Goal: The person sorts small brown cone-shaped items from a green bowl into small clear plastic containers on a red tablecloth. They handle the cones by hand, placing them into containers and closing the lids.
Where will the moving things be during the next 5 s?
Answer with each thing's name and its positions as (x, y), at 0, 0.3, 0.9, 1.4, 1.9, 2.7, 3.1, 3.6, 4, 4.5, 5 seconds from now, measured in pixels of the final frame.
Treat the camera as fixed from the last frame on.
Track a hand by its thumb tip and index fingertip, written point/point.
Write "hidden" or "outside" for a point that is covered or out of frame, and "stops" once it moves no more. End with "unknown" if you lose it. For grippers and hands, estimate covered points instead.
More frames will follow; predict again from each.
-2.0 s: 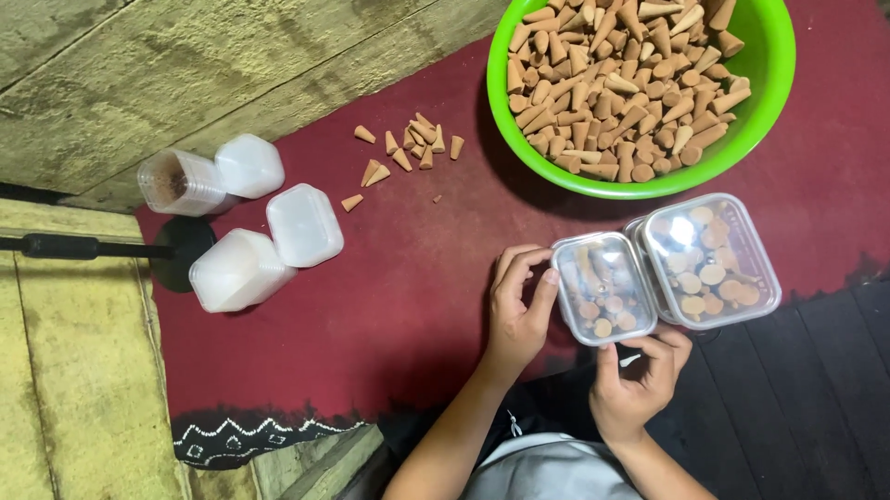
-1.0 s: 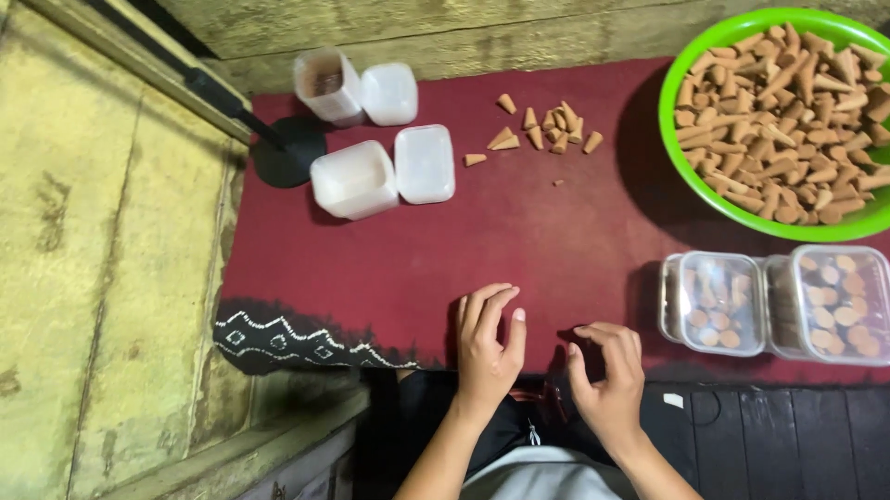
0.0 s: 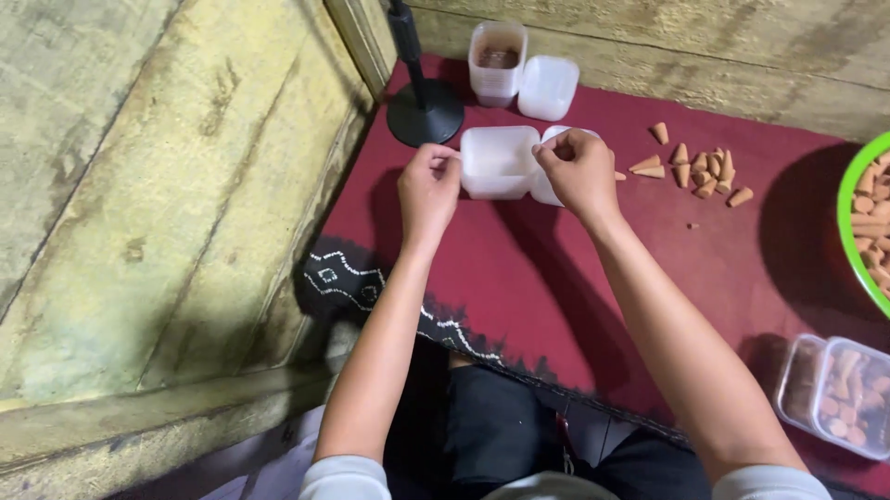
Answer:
open clear rectangular plastic container: (499, 156) (499, 158) (499, 154) (524, 131) (639, 314) (639, 334) (650, 342) stops
left hand: (455, 161)/(455, 157) (462, 163)/(461, 160) (458, 162)/(457, 160) (475, 143)/(468, 144) (590, 313)/(589, 307) (595, 332)/(594, 322) (669, 281)/(665, 256) (876, 223)/outside (844, 244)/(860, 236) (825, 250)/(844, 245) (815, 250)/(830, 243)
right hand: (540, 151)/(545, 152) (537, 155)/(544, 152) (542, 149)/(543, 150) (575, 128)/(577, 122) (681, 337)/(680, 315) (680, 352)/(691, 325) (823, 356)/(855, 330) outside outside outside outside

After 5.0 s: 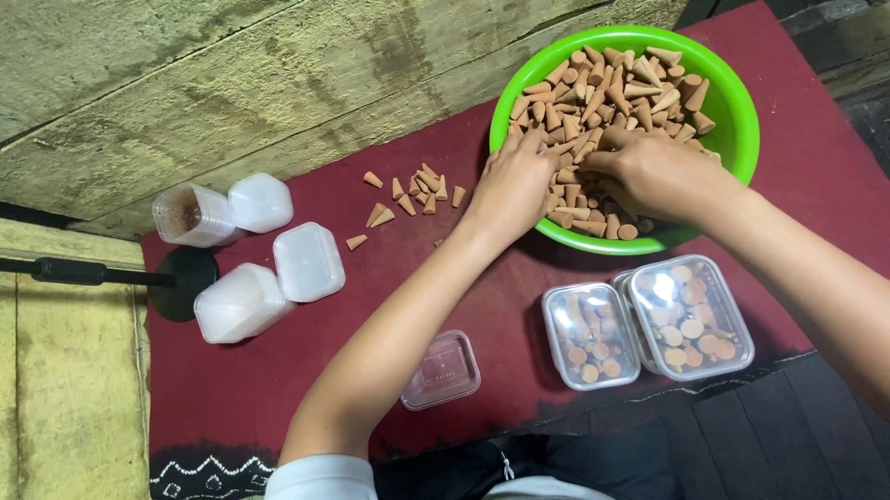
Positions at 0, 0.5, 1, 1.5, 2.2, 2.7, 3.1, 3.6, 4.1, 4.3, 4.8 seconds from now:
left hand: (542, 189)/(547, 177) (542, 184)/(542, 172) (477, 163)/(491, 159) (396, 226)/(403, 224) (428, 211)/(430, 195) (565, 188)/(577, 152) (583, 211)/(577, 174) (577, 223)/(592, 160) (580, 222)/(595, 165) (579, 224)/(596, 168) (578, 218)/(587, 172)
right hand: (607, 188)/(591, 171) (607, 172)/(596, 158) (554, 157)/(539, 135) (427, 222)/(422, 212) (454, 174)/(450, 157) (594, 202)/(606, 159) (594, 223)/(617, 188) (620, 223)/(611, 181) (625, 232)/(610, 178) (629, 225)/(620, 195) (631, 229)/(616, 195)

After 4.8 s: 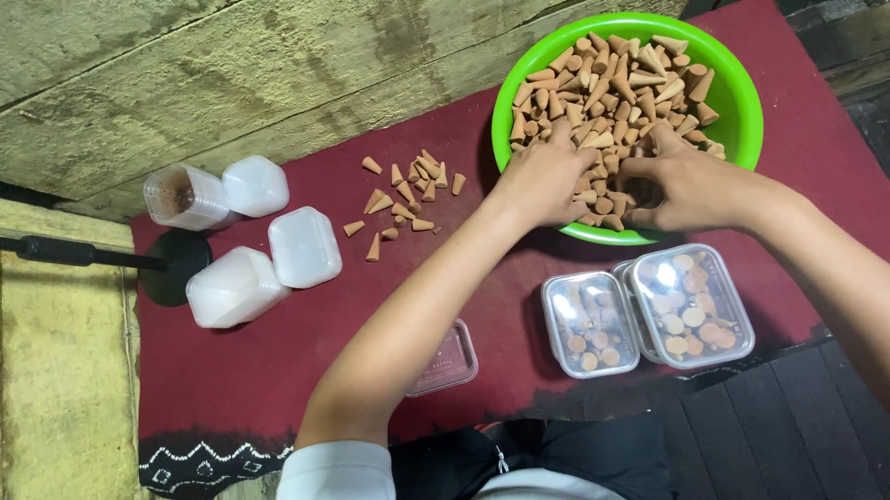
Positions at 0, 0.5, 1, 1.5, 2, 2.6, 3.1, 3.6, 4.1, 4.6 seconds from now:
small brown cone: hidden hidden hidden hidden hidden hidden hidden hidden (417, 223) (419, 326)
left hand: (579, 208)/(589, 161) (592, 189)/(591, 165) (598, 150)/(587, 146) (564, 115)/(548, 122) (395, 168)/(381, 167) (407, 191)/(396, 183) (356, 225)/(351, 212) (350, 274)/(350, 264) (357, 293)/(357, 282) (364, 332)/(366, 322)
right hand: (632, 219)/(618, 185) (631, 209)/(636, 198) (647, 166)/(646, 154) (638, 118)/(627, 107) (428, 168)/(426, 169) (432, 196)/(425, 176) (439, 182)/(429, 169) (422, 236)/(415, 214) (425, 226)/(420, 212) (439, 327)/(428, 317)

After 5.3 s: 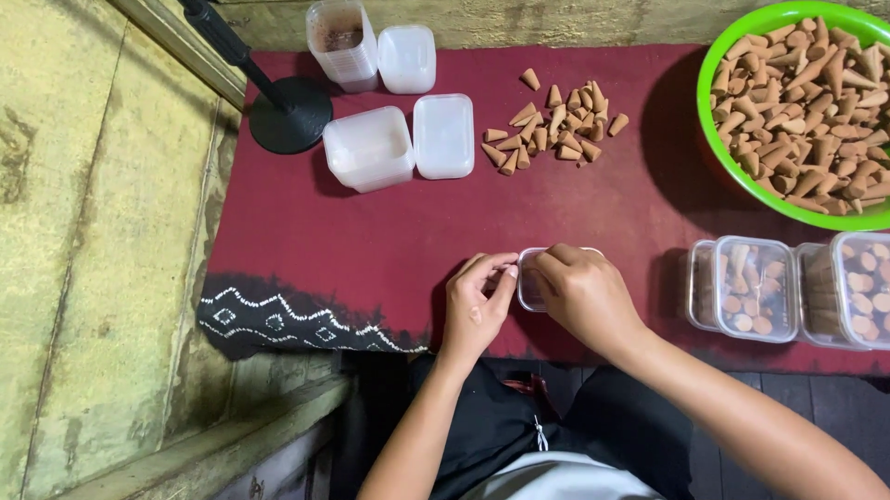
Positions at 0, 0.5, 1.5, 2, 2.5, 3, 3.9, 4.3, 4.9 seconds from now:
small brown cone: hidden hidden hidden hidden hidden hidden hidden (535, 142) (528, 187)
left hand: (509, 270)/(515, 256) (507, 272)/(516, 258) (478, 162)/(489, 148) (473, 164)/(483, 148) (463, 158)/(474, 146) (461, 155)/(473, 145) (458, 153)/(471, 145) (462, 154)/(476, 146) (470, 155)/(483, 150)
right hand: (541, 271)/(542, 272) (537, 276)/(537, 275) (552, 157)/(532, 133) (546, 133)/(558, 138) (511, 194)/(510, 187) (526, 194)/(515, 179) (532, 179)/(534, 166) (541, 158)/(540, 139) (533, 193)/(530, 179)

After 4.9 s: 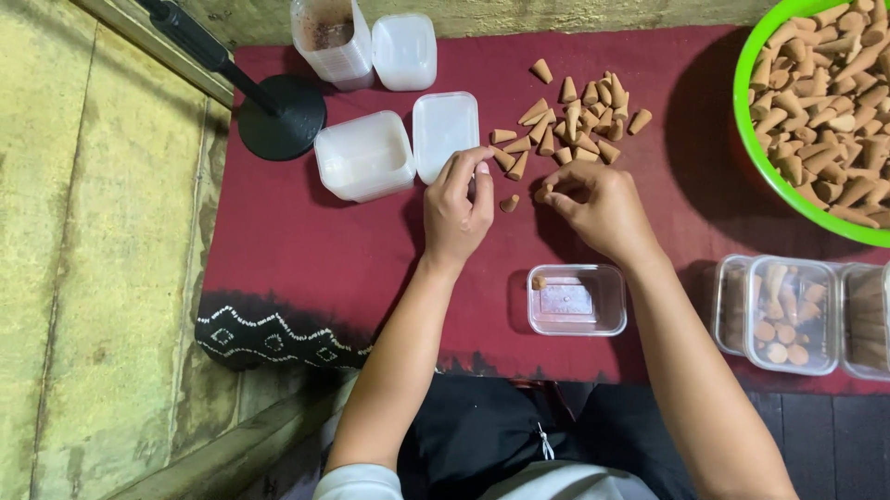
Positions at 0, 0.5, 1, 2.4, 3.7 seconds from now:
small brown cone: hidden hidden hidden (583, 157) (581, 192)
left hand: (478, 162)/(493, 157) (495, 189)/(503, 183) (495, 189)/(501, 182) (495, 182)/(503, 180) (492, 180)/(499, 177)
right hand: (547, 198)/(545, 182) (541, 204)/(537, 187) (598, 165)/(601, 147) (577, 209)/(568, 181) (591, 197)/(583, 192)

